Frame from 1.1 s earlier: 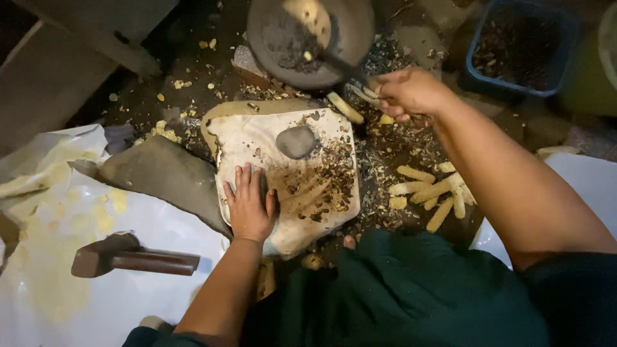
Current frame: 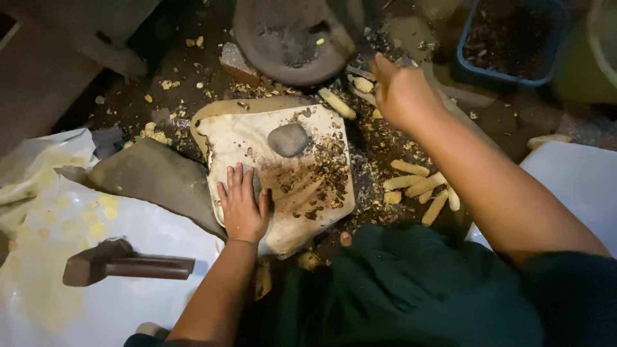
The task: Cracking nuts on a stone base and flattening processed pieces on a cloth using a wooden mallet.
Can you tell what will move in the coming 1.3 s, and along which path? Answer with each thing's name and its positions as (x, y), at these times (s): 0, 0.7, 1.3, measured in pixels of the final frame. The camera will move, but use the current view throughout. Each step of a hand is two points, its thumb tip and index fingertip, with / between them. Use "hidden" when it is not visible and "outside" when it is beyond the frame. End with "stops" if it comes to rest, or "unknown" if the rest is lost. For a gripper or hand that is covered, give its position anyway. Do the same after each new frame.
long dark-handled slotted ladle: (351, 32) (348, 37) (279, 65)
left hand: (267, 191)/(253, 169) (344, 119)/(352, 119) (275, 130)/(262, 120)
right hand: (381, 90)/(376, 63) (373, 116)/(371, 79) (424, 108)/(428, 93)

